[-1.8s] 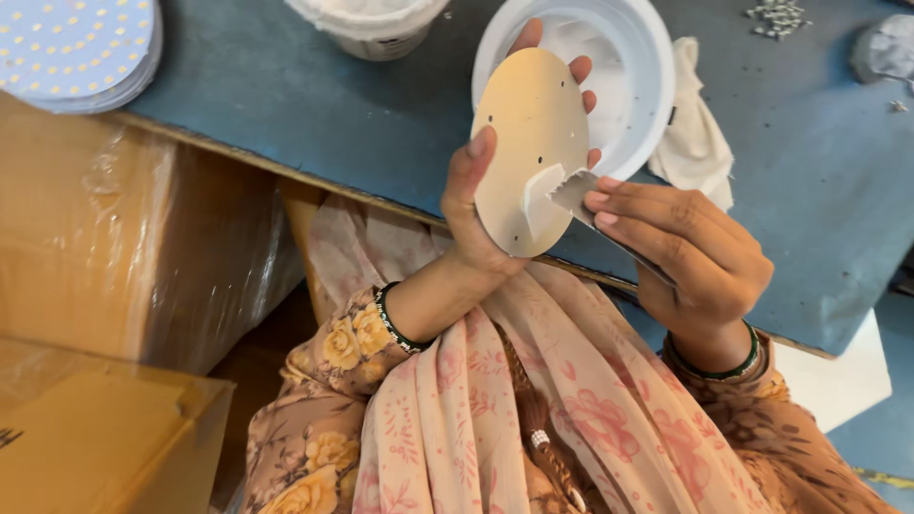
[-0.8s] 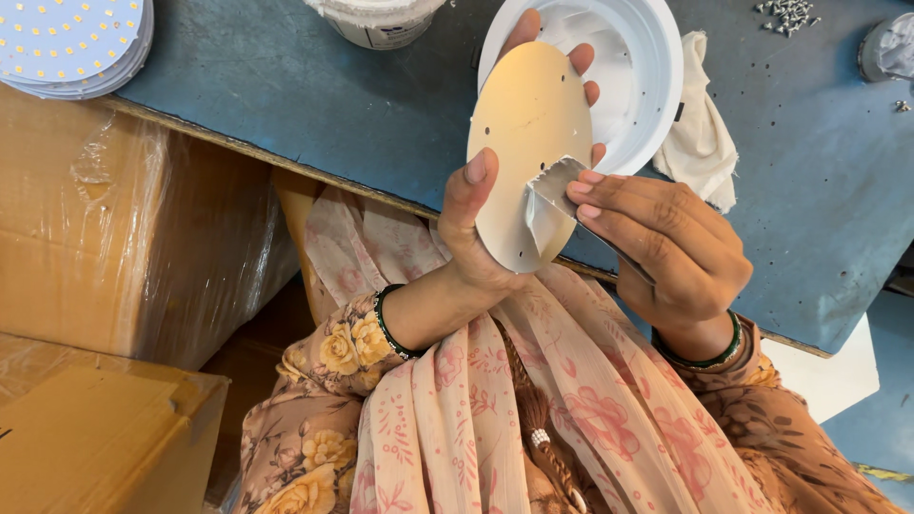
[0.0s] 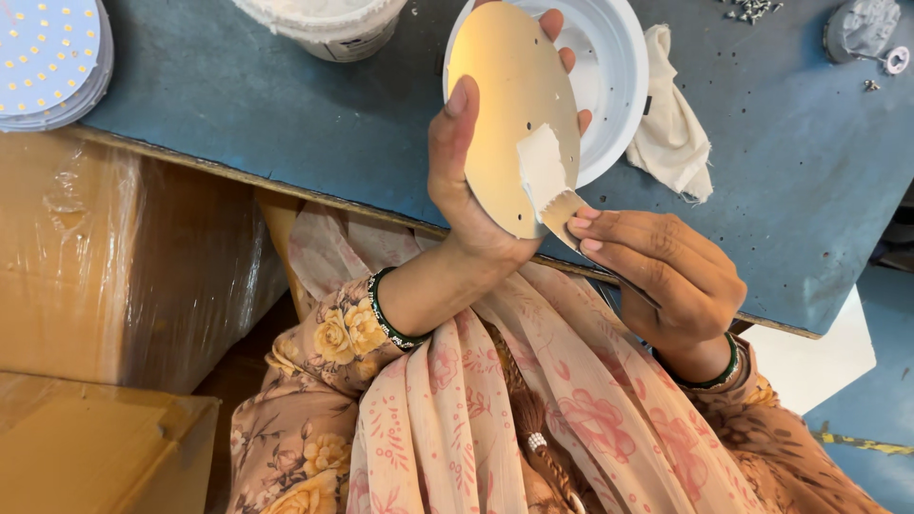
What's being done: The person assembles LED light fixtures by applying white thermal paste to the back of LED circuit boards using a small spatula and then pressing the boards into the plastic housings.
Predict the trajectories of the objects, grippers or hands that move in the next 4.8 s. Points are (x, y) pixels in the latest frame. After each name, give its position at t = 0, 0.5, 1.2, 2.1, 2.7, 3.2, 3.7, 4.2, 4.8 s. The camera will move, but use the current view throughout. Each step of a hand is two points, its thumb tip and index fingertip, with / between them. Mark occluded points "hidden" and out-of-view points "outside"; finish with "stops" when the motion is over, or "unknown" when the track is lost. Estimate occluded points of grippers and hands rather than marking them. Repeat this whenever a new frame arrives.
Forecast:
round LED circuit board: (514, 120) (523, 119) (559, 172) (536, 157) (549, 159) (529, 149) stops
flat metal spatula: (586, 237) (636, 198) (607, 123) (580, 190) (611, 109) (566, 179) (573, 163) (556, 176) (560, 238)
left hand: (454, 92)/(505, 38) (447, 81)/(510, 11) (516, 150)/(566, 54) (483, 121)/(529, 37) (512, 147)/(548, 40) (491, 127)/(532, 36) (468, 160)/(532, 36) (470, 155)/(516, 29) (458, 108)/(508, 39)
right hand: (613, 233)/(597, 227) (654, 187)/(654, 194) (626, 122)/(618, 112) (614, 187)/(612, 184) (606, 97)/(614, 85) (582, 180)/(586, 172) (573, 153)/(577, 143) (567, 176)/(565, 166) (573, 235)/(568, 232)

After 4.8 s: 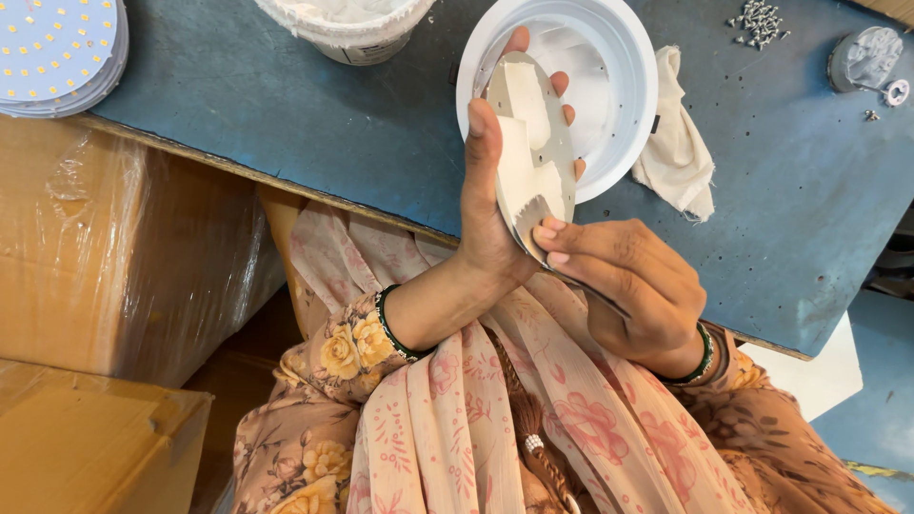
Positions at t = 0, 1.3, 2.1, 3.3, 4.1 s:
flat metal spatula: (560, 250) (605, 202) (559, 275) (556, 213) (560, 244)
left hand: (465, 118)/(517, 51) (463, 117)/(518, 42) (470, 149)/(514, 48) (458, 171)/(523, 54) (445, 120)/(526, 62)
right hand: (573, 247)/(568, 244) (625, 206)/(628, 199) (579, 255)/(579, 256) (565, 209)/(564, 205) (575, 249)/(572, 245)

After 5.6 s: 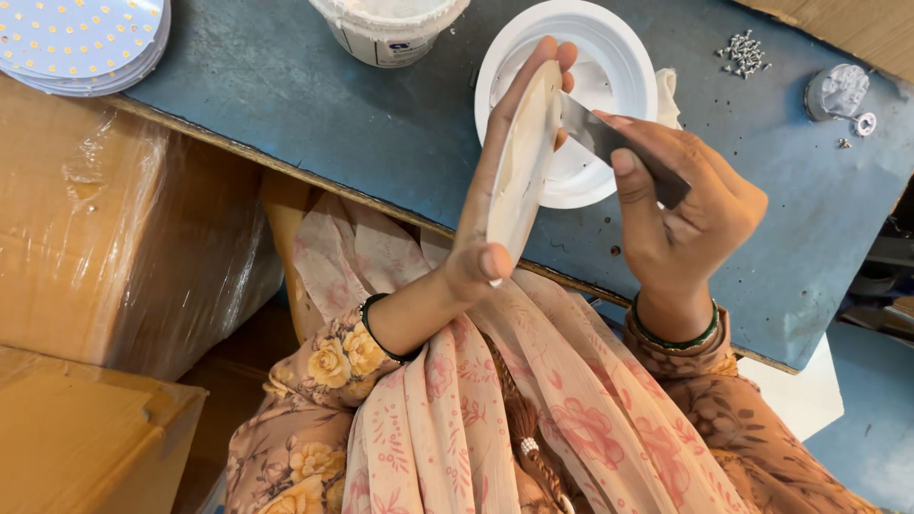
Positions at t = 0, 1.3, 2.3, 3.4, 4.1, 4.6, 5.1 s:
round LED circuit board: (524, 168) (517, 176) (524, 174) (508, 165) (490, 159) (500, 164) (511, 172)
flat metal spatula: (621, 147) (612, 180) (597, 163) (616, 136) (609, 169) (609, 153) (591, 164)
left hand: (525, 255)/(531, 63) (467, 227)/(525, 134) (458, 244)/(520, 185) (504, 273)/(510, 99) (507, 269)/(501, 44) (520, 285)/(503, 64) (535, 293)/(496, 82)
right hand: (618, 145)/(629, 123) (591, 171)/(605, 153) (585, 157)/(599, 134) (607, 129)/(625, 108) (593, 166)/(607, 143) (599, 141)/(610, 124) (574, 155)/(591, 137)

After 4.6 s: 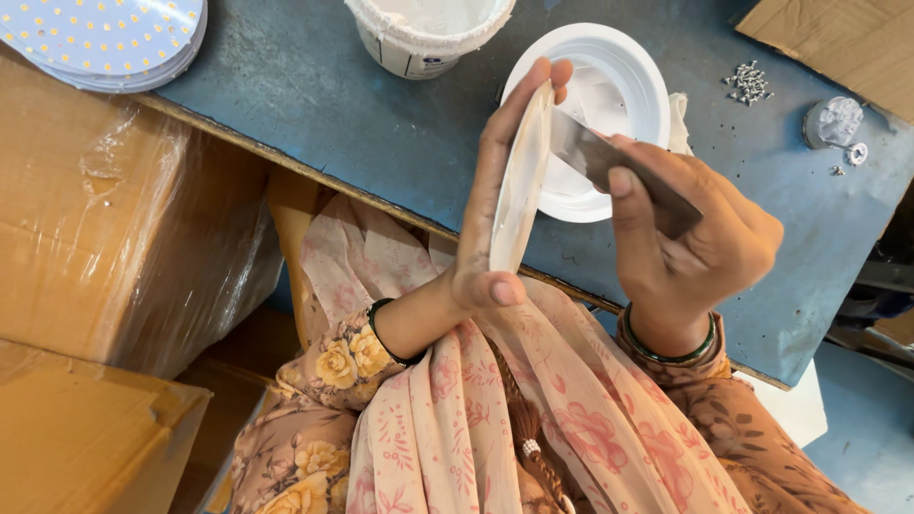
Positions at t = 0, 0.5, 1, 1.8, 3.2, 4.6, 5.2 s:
round LED circuit board: (521, 177) (530, 185) (521, 168) (497, 172) (454, 149) (492, 181) (492, 171)
flat metal spatula: (623, 171) (607, 181) (548, 211) (539, 187) (529, 286) (572, 192) (577, 194)
left hand: (539, 292)/(525, 84) (550, 300)/(517, 100) (514, 278)/(511, 78) (406, 175)/(522, 71) (352, 156)/(458, 57) (424, 221)/(499, 75) (436, 198)/(506, 70)
right hand: (613, 160)/(625, 144) (591, 172)/(608, 156) (542, 221)/(549, 201) (552, 201)/(538, 188) (543, 278)/(541, 272) (575, 198)/(585, 195) (591, 193)/(597, 191)

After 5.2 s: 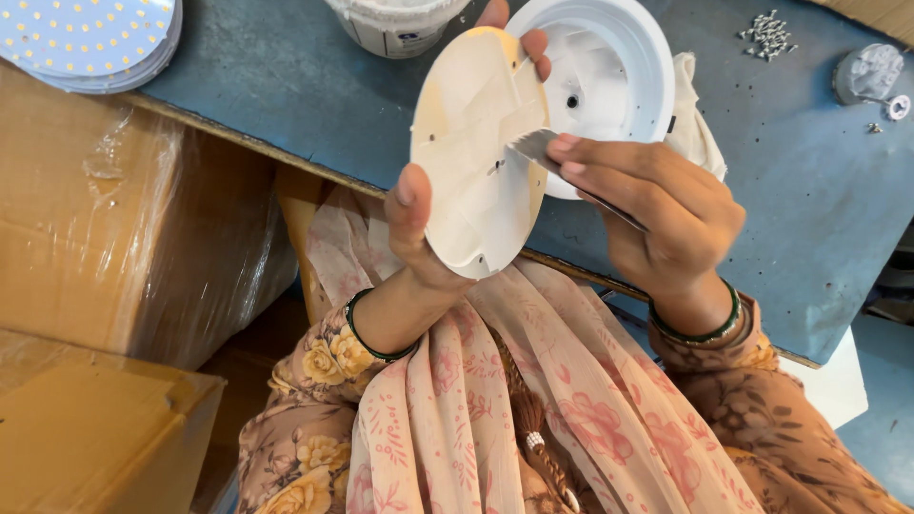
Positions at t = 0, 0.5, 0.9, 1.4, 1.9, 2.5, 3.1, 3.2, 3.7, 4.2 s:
round LED circuit board: (478, 151) (457, 142) (467, 150) (495, 99) (574, 107) (577, 99) stops
flat metal spatula: (568, 171) (553, 260) (571, 156) (627, 236) (804, 127) (825, 136) (834, 156) (838, 155) (832, 153) (822, 125)
white cloth rag: (694, 131) (694, 131) (694, 131) (694, 131) (694, 131) (694, 131) (691, 120) (694, 120) (691, 152) (664, 114)
left hand: (402, 184)/(486, 38) (368, 172)/(451, 34) (373, 193)/(471, 40) (507, 149)/outside (630, 187)/(639, 35) (655, 167)/(688, 75) (651, 117)/(697, 112) (660, 119)/(688, 121) (721, 116)/(716, 101) (543, 28)/(556, 106)
right hand: (584, 170)/(590, 167) (553, 273)/(564, 266) (588, 163)/(591, 164) (661, 236)/(655, 235) (826, 149)/(826, 128) (857, 152)/(842, 139) (872, 162)/(858, 156) (873, 165)/(862, 156) (868, 163)/(853, 161) (834, 146)/(828, 143)

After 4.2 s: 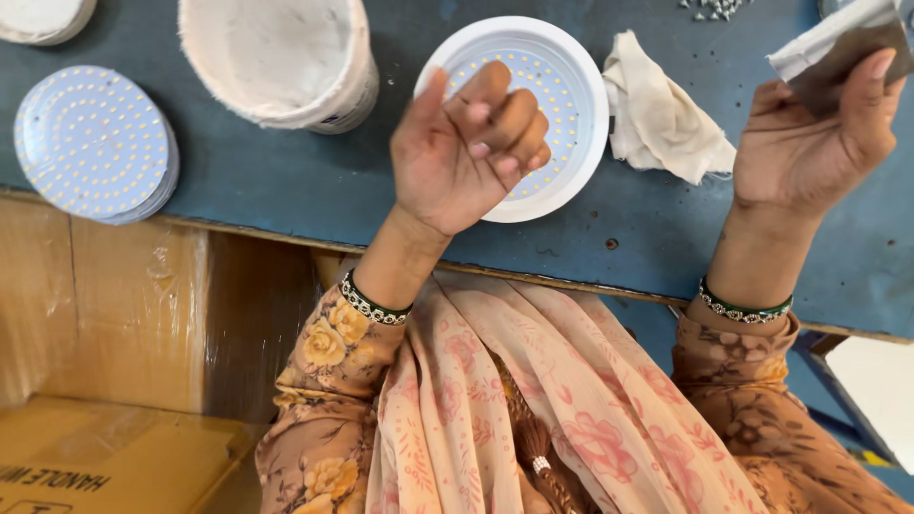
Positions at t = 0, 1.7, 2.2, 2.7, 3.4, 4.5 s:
flat metal spatula: (845, 54) (745, 32) (737, 56) (660, 59) (747, 28) (803, 85)
white cloth rag: (661, 117) (661, 117) (661, 117) (661, 117) (661, 117) (639, 133)
right hand: (868, 74)/(859, 72) (763, 33)/(756, 31) (759, 45)/(753, 43) (688, 52)/(678, 48) (784, 27)/(779, 18) (854, 66)/(848, 59)

